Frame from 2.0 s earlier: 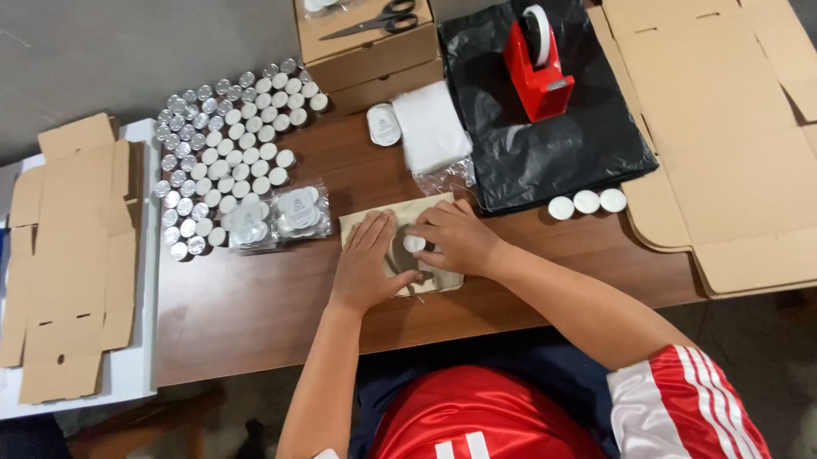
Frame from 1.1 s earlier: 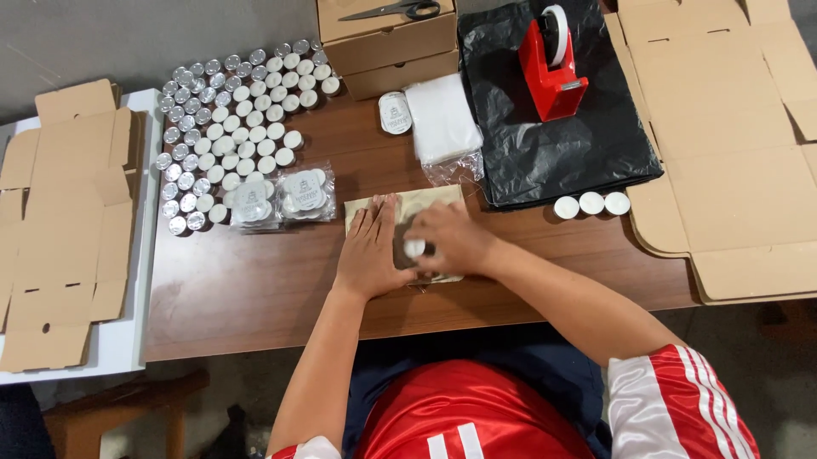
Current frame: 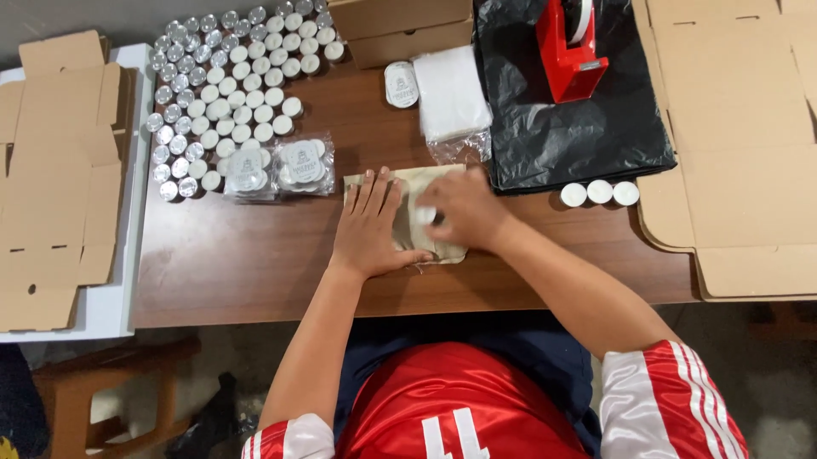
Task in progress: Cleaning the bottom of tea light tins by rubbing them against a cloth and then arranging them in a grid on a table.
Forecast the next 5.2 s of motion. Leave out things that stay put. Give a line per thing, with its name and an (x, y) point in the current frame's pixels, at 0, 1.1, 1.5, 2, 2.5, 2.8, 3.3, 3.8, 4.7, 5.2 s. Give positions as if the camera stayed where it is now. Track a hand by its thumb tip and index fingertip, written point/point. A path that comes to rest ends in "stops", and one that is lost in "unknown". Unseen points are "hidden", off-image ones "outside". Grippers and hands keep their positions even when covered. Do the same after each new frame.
white tea light in metal tin: (426, 215) (430, 195) (419, 222) (429, 203) (425, 212) (430, 199) (423, 221) (432, 196) (427, 210) (420, 218)
right hand: (426, 230)/(417, 203) (428, 211)/(422, 185) (419, 236)/(409, 210) (426, 214)/(420, 193) (422, 227)/(416, 198) (426, 213)/(421, 188) (418, 233)/(416, 206) (426, 210)/(421, 186) (424, 223)/(419, 201) (419, 233)/(411, 206)

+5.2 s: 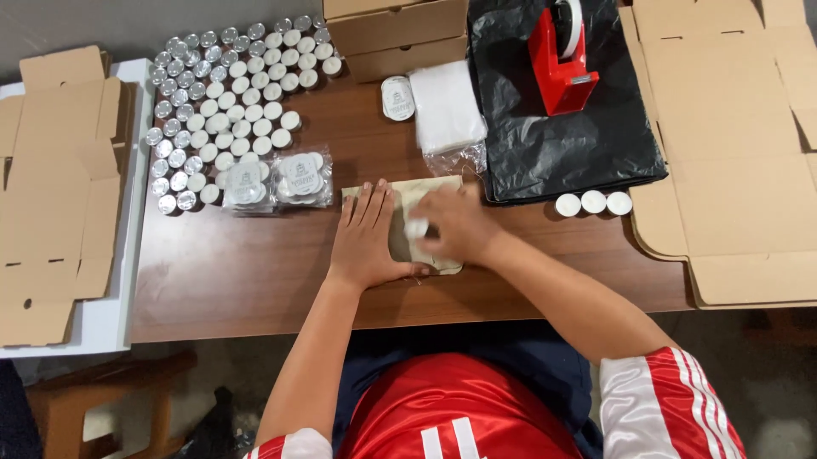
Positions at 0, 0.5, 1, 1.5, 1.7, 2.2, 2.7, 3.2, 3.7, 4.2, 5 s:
white tea light in metal tin: (417, 228) (427, 220) (423, 222) (422, 224) (420, 226) (429, 214) (427, 221) (424, 225) (431, 209) (421, 220) (419, 226)
right hand: (417, 243)/(409, 216) (425, 233)/(418, 210) (420, 239)/(415, 210) (419, 237)/(416, 210) (419, 240)/(414, 214) (425, 229)/(422, 202) (423, 236)/(419, 208) (421, 238)/(417, 211) (427, 227)/(424, 194) (423, 231)/(419, 205) (415, 231)/(420, 218)

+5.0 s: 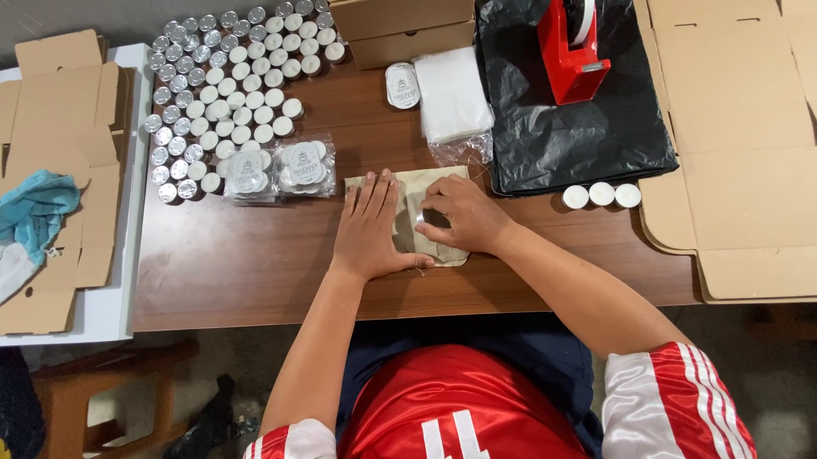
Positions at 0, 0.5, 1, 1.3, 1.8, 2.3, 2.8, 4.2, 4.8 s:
white tea light in metal tin: (421, 218) (427, 209) (423, 205) (424, 208) (425, 208) (424, 198) (423, 198) (425, 204) (424, 205)
right hand: (418, 223)/(423, 210) (422, 222)/(425, 203) (421, 220)/(422, 192) (420, 216)/(422, 198) (422, 221)/(423, 197) (423, 212)/(422, 188) (419, 212)/(422, 183) (423, 215)/(425, 195) (422, 217)/(423, 195)

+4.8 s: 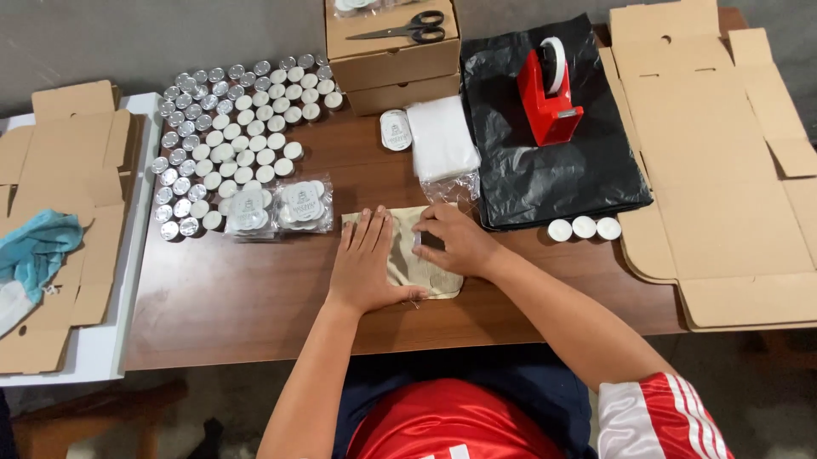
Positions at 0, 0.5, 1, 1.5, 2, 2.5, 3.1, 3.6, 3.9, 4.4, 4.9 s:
white tea light in metal tin: (417, 238) (417, 240) (417, 234) (419, 232) (417, 233) (420, 230) (419, 232) (421, 230) (422, 238) (419, 236) (453, 248)
right hand: (415, 249)/(416, 229) (415, 248)/(417, 229) (414, 244)/(415, 221) (415, 245)/(416, 223) (412, 248)/(416, 221) (419, 235)/(418, 224) (415, 249)/(416, 222) (417, 234)/(417, 222) (418, 247)/(422, 233) (415, 249)/(417, 227) (465, 259)/(438, 232)

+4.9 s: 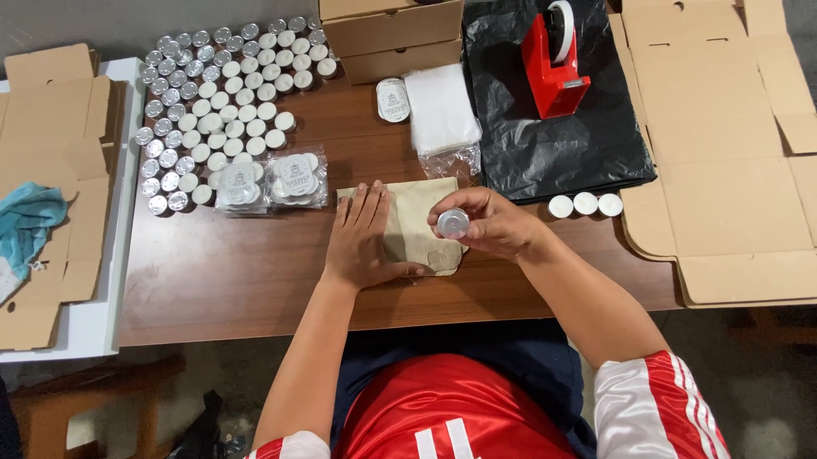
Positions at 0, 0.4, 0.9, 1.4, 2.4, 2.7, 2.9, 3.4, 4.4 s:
white tea light in metal tin: (452, 223) (439, 217) (533, 214) stops
white tea light in metal tin: (303, 79) (303, 79) (303, 79) (303, 79) (303, 79) (303, 79) (303, 79) (305, 79) (386, 172)
left hand: (424, 276)/(386, 193) (423, 277)/(385, 193) (426, 276)/(387, 194) (425, 276)/(386, 194) (419, 272)/(386, 194) (421, 271)/(386, 195) (420, 272)/(386, 196) (303, 84)/(303, 74) (390, 187)/(391, 160)
right hand: (464, 235)/(437, 207) (451, 227)/(427, 198) (526, 231)/(523, 217) (519, 245)/(535, 218) (422, 276)/(421, 206) (419, 270)/(420, 205) (420, 270)/(420, 206) (421, 257)/(420, 205) (422, 256)/(421, 204)

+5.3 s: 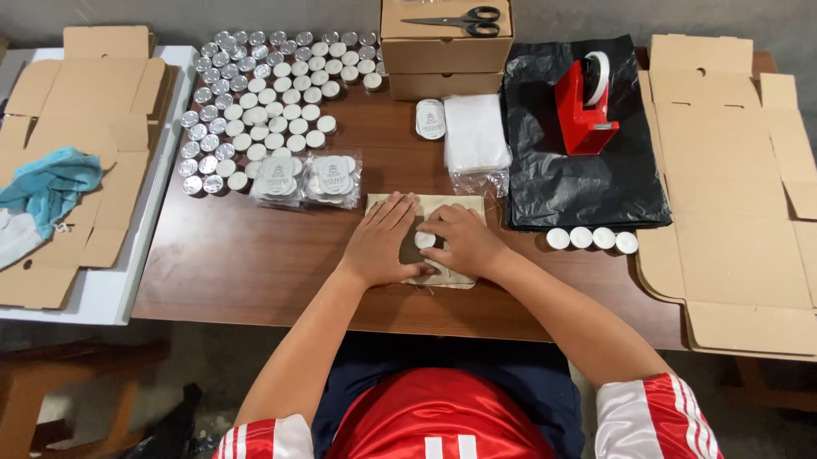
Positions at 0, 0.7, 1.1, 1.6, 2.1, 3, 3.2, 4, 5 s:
white tea light in metal tin: (425, 238) (431, 222) (433, 225) (421, 252) (435, 218) (423, 238) (430, 228) (433, 215) (423, 229)
right hand: (421, 250)/(419, 229) (427, 238)/(429, 214) (430, 236)/(426, 217) (418, 263)/(415, 241) (431, 232)/(434, 208) (419, 250)/(416, 227) (424, 239)/(425, 219) (430, 226)/(433, 204) (420, 242)/(424, 217)

